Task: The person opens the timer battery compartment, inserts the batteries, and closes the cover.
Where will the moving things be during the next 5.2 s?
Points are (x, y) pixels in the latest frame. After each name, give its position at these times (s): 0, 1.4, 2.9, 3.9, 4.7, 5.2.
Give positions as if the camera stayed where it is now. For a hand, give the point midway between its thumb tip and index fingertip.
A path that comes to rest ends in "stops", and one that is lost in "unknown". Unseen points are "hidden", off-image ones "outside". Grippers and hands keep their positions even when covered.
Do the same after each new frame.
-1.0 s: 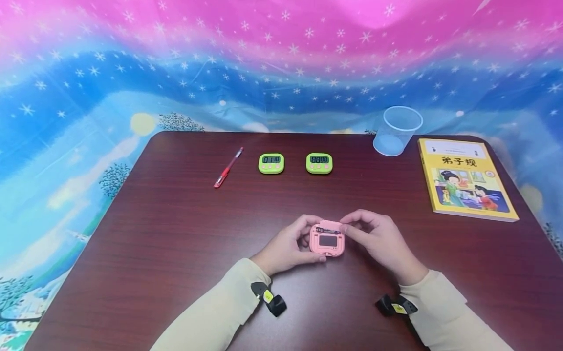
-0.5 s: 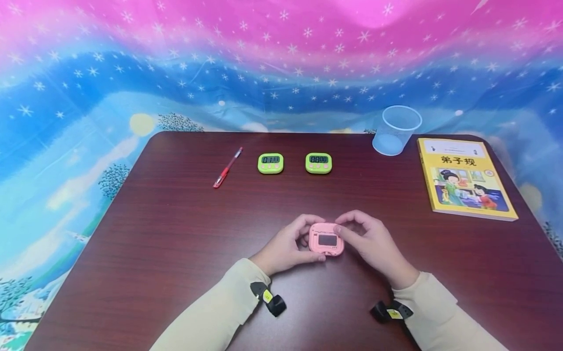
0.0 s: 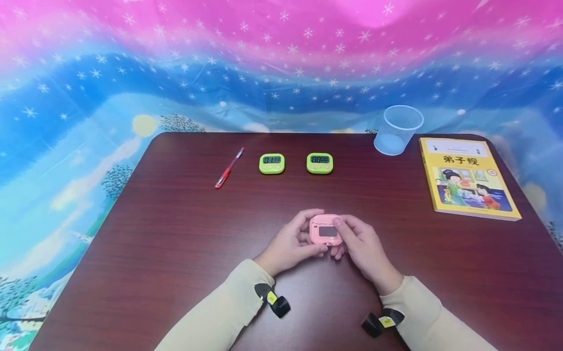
left hand: (329, 232) (326, 220) (325, 220) (319, 217) stops

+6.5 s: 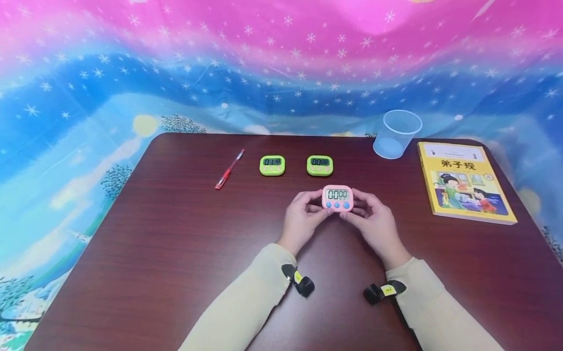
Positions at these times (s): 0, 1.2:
pink digital timer: (337, 198) (358, 177)
left hand: (333, 201) (351, 180)
right hand: (350, 201) (370, 181)

